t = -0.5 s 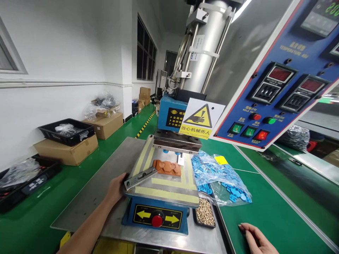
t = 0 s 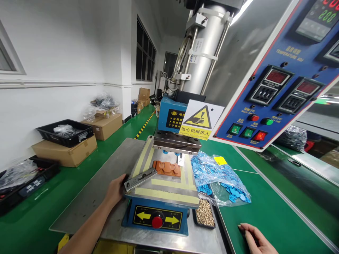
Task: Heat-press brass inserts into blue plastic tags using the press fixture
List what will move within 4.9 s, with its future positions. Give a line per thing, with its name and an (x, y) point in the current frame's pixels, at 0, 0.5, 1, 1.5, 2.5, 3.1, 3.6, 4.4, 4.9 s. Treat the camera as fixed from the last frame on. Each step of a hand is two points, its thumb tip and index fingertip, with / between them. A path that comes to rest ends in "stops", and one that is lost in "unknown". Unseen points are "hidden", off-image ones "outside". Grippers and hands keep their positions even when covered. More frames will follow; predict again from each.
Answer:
blue plastic tag: (165, 152) (165, 152) (165, 152) (167, 153) (158, 162) (160, 162) (166, 169) hidden hidden
blue plastic tag: (179, 155) (179, 155) (179, 155) (179, 155) (180, 155) (177, 156) (187, 172) outside outside
left hand: (128, 186)/(129, 185) (119, 162)/(120, 163) (164, 149)/(162, 154) (169, 156)/(164, 159) (159, 165)/(155, 166) (161, 165)/(157, 166) (167, 173)/(164, 174) outside outside

